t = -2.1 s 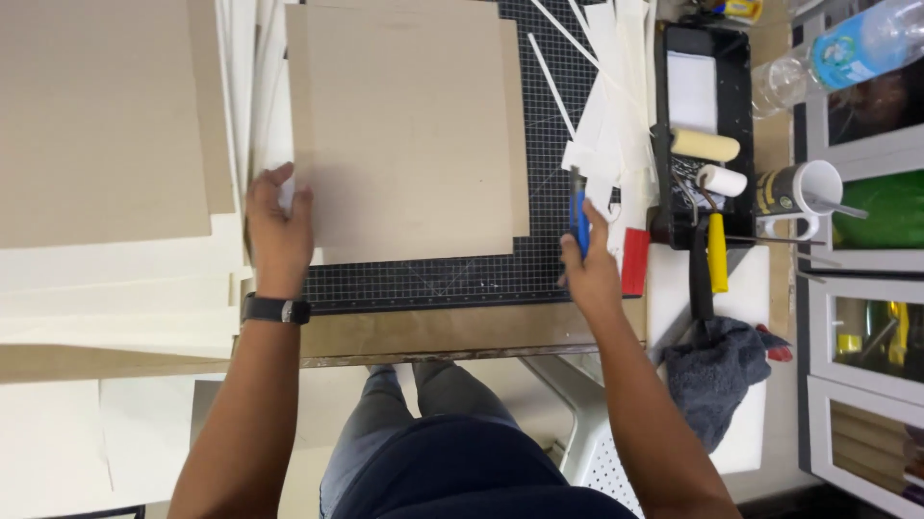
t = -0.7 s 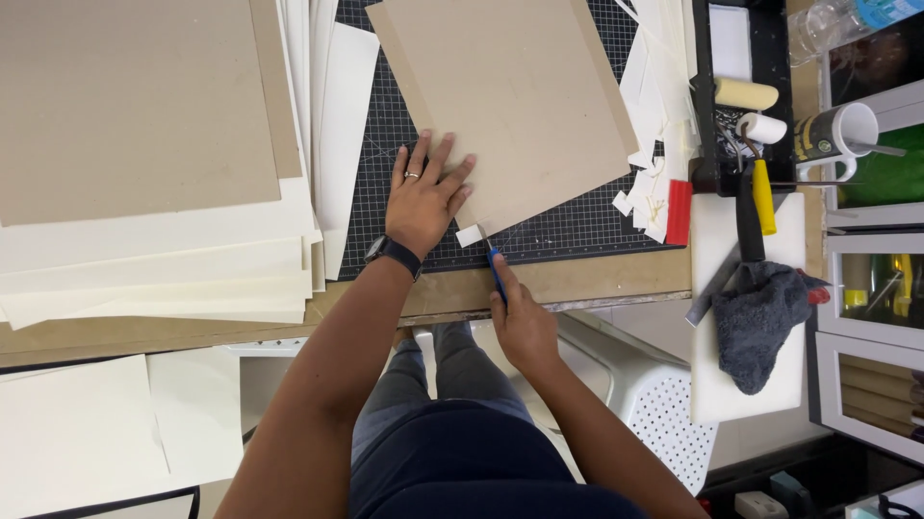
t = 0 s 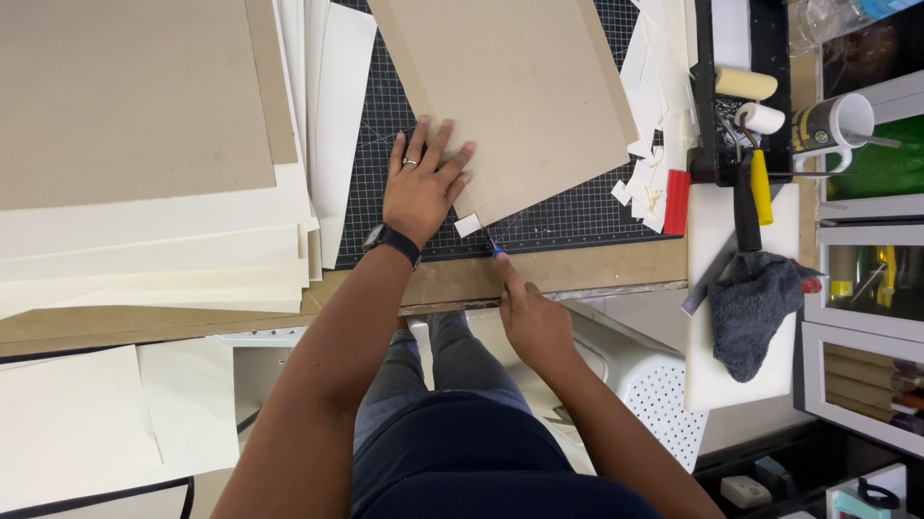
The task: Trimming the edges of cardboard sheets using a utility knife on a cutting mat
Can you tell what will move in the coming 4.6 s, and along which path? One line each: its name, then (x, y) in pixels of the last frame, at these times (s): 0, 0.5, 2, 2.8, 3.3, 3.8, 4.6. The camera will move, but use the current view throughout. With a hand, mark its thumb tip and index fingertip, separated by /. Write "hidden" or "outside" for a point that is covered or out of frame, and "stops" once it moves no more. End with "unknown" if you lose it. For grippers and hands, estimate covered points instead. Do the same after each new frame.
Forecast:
blue utility knife: (500, 255) (493, 276) (637, 228) (629, 245) (535, 225) (435, 231) (337, 128)
notched brown cardboard sheet: (501, 79) (500, 75) (490, 78) (260, 52) outside outside outside
brown cardboard sheet with white backing: (137, 95) (137, 95) (137, 95) (137, 95) (137, 95) (137, 95) (155, 43)
left hand: (469, 175)/(474, 147) (465, 171)/(468, 145) (495, 71)/(466, 57) (177, 177)/(136, 141) unknown
right hand: (506, 298)/(503, 255) (497, 307)/(495, 266) (635, 248)/(636, 211) (627, 257)/(635, 219) (531, 239)/(557, 203) (428, 246)/(456, 200) (315, 144)/(331, 140)

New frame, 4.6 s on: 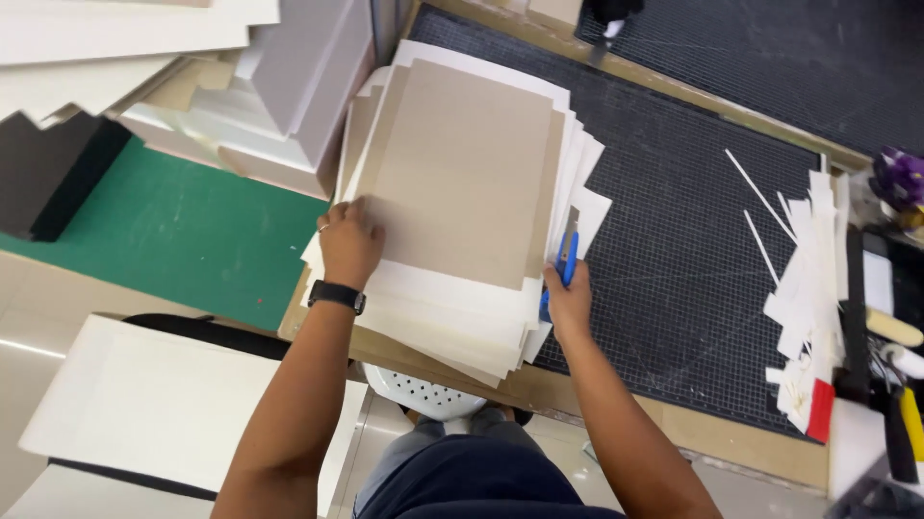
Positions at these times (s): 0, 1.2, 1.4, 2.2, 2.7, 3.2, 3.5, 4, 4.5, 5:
blue utility knife: (567, 259) (756, 278) (774, 307) (758, 352) (756, 333) (712, 294) (714, 326) (718, 301) (665, 334) (655, 333)
brown cardboard sheet with white backing: (462, 173) (562, 226) (592, 255) (634, 257) (626, 250) (627, 226) (660, 212) (682, 211) stops
left hand: (378, 229)/(360, 197) (569, 311)/(552, 309) (631, 344)/(611, 350) (699, 335)/(703, 318) (698, 363)/(691, 344) (634, 298)/(599, 290) (636, 252)/(607, 234) (623, 250)/(622, 211) (629, 274)/(635, 253) (630, 275)/(636, 254)
right hand: (549, 265)/(556, 265) (738, 285)/(747, 286) (756, 312)/(760, 311) (757, 367)/(771, 338) (751, 349)/(763, 322) (710, 314)/(715, 289) (712, 341)/(716, 314) (714, 314)/(723, 286) (661, 350)/(666, 313) (653, 350)/(659, 314)

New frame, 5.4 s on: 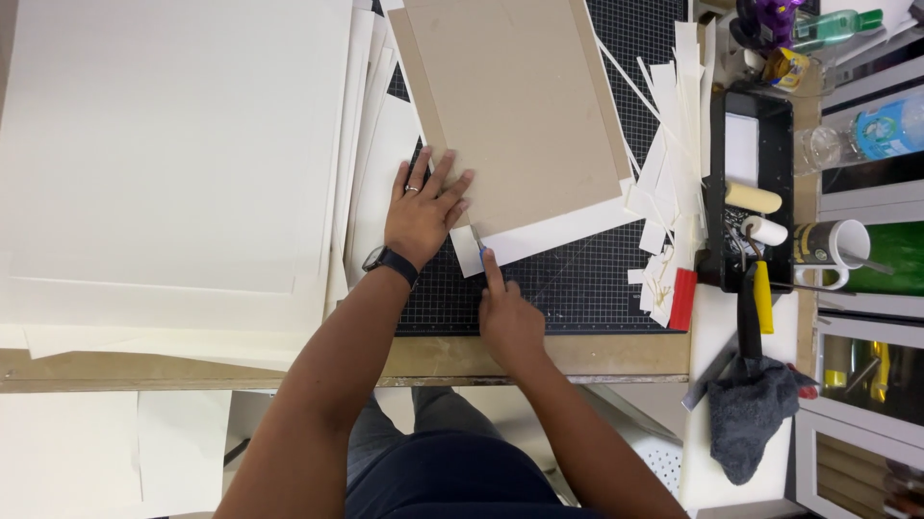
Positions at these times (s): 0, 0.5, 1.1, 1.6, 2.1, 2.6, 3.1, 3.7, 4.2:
blue utility knife: (484, 257) (485, 257) (487, 271) (530, 320) (592, 179) (630, 258) (606, 264) (596, 259) (597, 276)
brown cardboard sheet with white backing: (508, 107) (508, 109) (509, 110) (509, 107) (501, 108) (502, 122) (496, 123) stops
left hand: (467, 201)/(473, 174) (467, 201)/(472, 173) (467, 201)/(472, 173) (464, 199)/(468, 172) (447, 182)/(432, 153) (549, 226)/(561, 204) (575, 233)/(577, 220) stops
right hand: (488, 294)/(490, 251) (493, 294)/(491, 251) (495, 309)/(494, 267) (531, 342)/(535, 297) (590, 203)/(599, 182) (620, 274)/(640, 239) (601, 280)/(612, 240) (596, 280)/(601, 243) (598, 298)/(601, 259)

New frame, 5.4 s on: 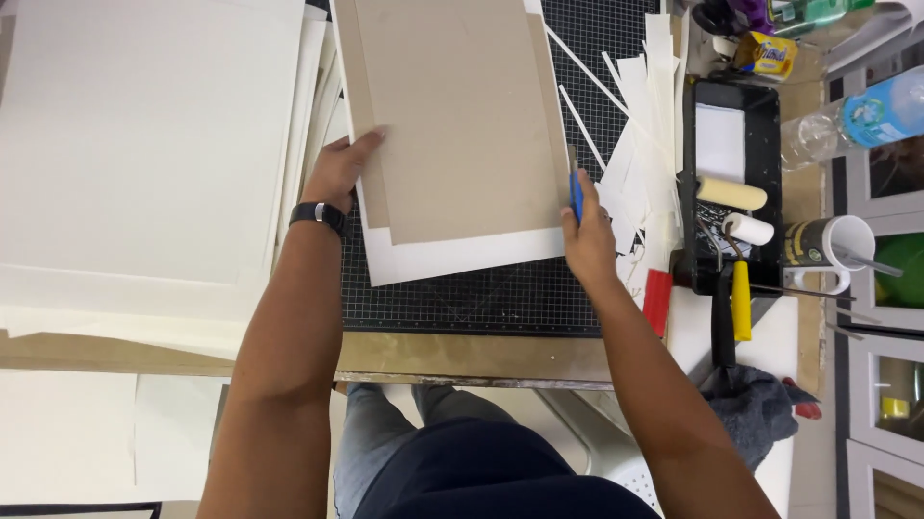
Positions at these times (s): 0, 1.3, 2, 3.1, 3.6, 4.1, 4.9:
blue utility knife: (576, 196) (539, 294) (530, 287) (583, 309) (553, 164) (538, 112) (531, 116)
brown cardboard sheet with white backing: (455, 112) (398, 164) (396, 165) (392, 168) stops
small rectangular white paper scrap: hidden (547, 255) (547, 255) (577, 267) hidden hidden hidden
left hand: (390, 127)/(379, 134) (510, 260)/(510, 246) (513, 261)/(510, 246) (510, 244)/(506, 235) (512, 162)/(502, 129) stops
right hand: (571, 210)/(586, 171) (532, 309)/(544, 271) (530, 307)/(536, 273) (575, 327)/(587, 291) (551, 183)/(562, 144) (535, 131)/(542, 97) (532, 135)/(534, 106)

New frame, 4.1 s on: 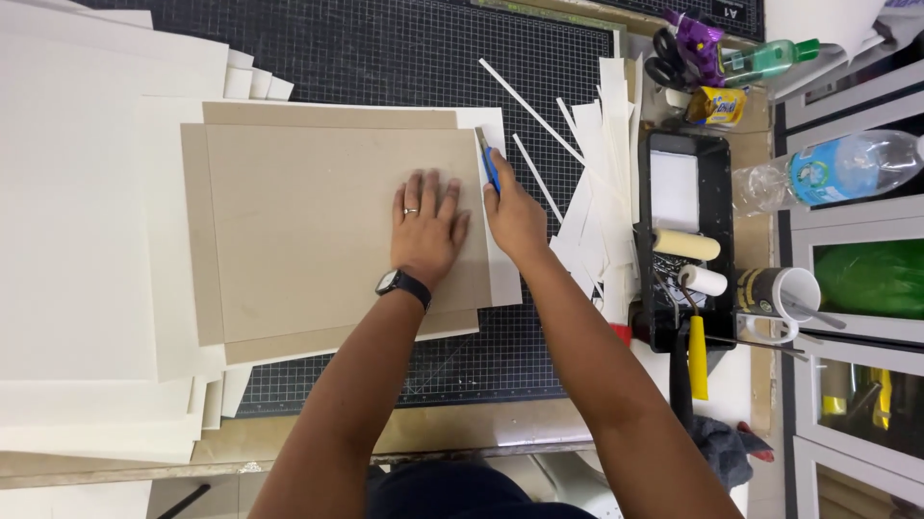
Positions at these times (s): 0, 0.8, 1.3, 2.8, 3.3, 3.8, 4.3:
blue utility knife: (491, 169) (484, 173) (487, 193) (499, 277) (502, 321) (504, 343) (505, 351)
right hand: (489, 189)/(495, 153) (485, 193)/(487, 162) (488, 216)/(490, 183) (497, 301)/(502, 267) (502, 348)/(509, 311) (504, 370)/(511, 334) (501, 376)/(509, 336)

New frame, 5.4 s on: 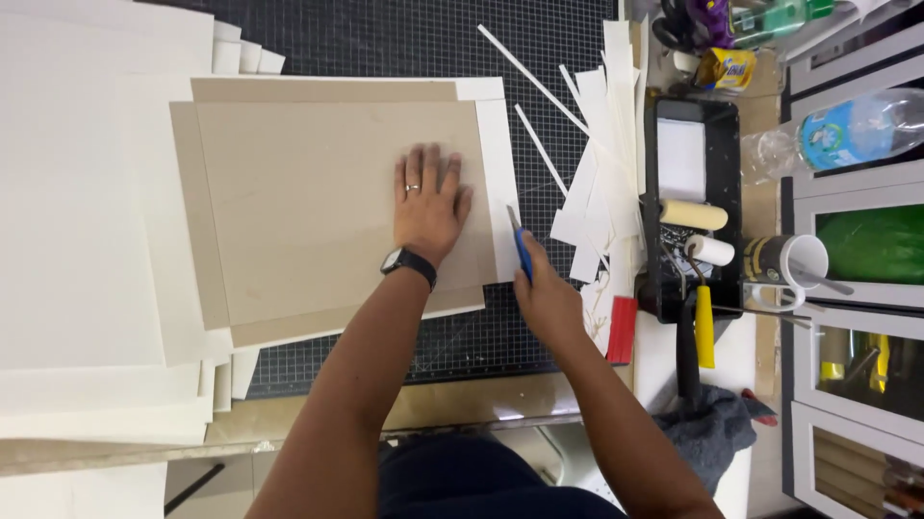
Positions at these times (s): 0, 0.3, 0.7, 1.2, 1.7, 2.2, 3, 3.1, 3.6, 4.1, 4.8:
blue utility knife: (521, 252) (581, 264) (522, 301) (467, 309) (521, 273) (449, 365) (429, 366) (426, 362) (427, 358) (441, 374) (505, 333)
brown cardboard sheet with white backing: (336, 209) (337, 213) (339, 201) (329, 209) (389, 197) (402, 212) (408, 204) (410, 207) (408, 210) (408, 210) (419, 184)
long white paper strip: (500, 187) (568, 185) (566, 205) stops
left hand: (470, 192)/(456, 157) (469, 189)/(455, 158) (416, 261)/(412, 239) (254, 349)/(221, 354) (393, 333)/(384, 318) (371, 317)/(376, 298) (391, 307)/(390, 272) (394, 311)/(390, 273) (396, 314)/(388, 272) (394, 315)/(388, 273) (366, 202)/(342, 160)
right hand: (522, 275)/(527, 236) (571, 283)/(583, 247) (511, 314)/(532, 279) (461, 325)/(479, 286) (508, 283)/(537, 253) (448, 382)/(456, 341) (437, 393)/(431, 352) (437, 391)/(430, 351) (440, 389)/(430, 350) (456, 403)/(443, 363) (490, 337)/(499, 323)

